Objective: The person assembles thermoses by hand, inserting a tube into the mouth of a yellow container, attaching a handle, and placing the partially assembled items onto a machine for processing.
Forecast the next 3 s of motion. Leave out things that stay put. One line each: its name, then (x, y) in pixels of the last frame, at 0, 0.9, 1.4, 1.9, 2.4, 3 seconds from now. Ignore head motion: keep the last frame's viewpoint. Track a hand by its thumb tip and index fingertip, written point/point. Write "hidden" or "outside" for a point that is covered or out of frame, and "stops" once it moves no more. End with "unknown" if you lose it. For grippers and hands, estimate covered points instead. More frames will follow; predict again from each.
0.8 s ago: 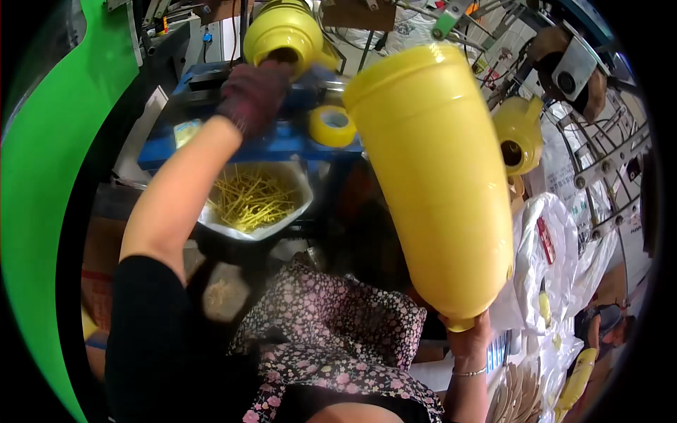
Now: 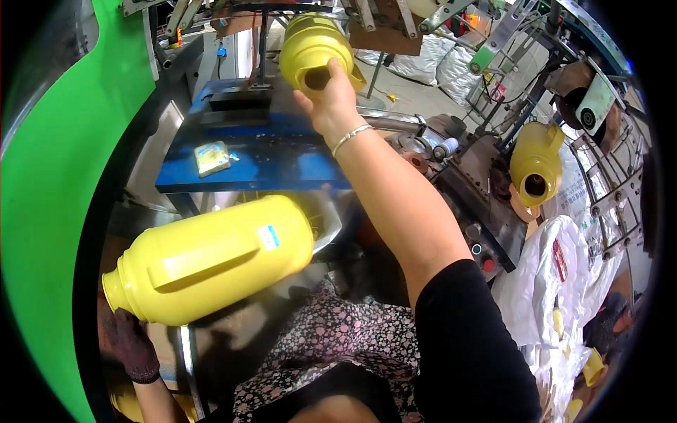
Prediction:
yellow thermos shell: (315, 51) (450, 95) stops
yellow thermos shell: (212, 261) (489, 331) (527, 310) (547, 170) (539, 170) (539, 170)
yellow thermos shell: (536, 162) (536, 162) (469, 200) (397, 356) (360, 320) (412, 335)
left hand: (128, 310)/(117, 290) (525, 222)/(522, 206) (387, 248)/(399, 223) (297, 363)/(313, 346) (328, 257)/(325, 234) (425, 315)/(423, 288)
right hand: (331, 59)/(325, 72) (488, 411)/(481, 392) (518, 395)/(509, 375) (534, 186)/(516, 172) (466, 327)/(464, 323) outside

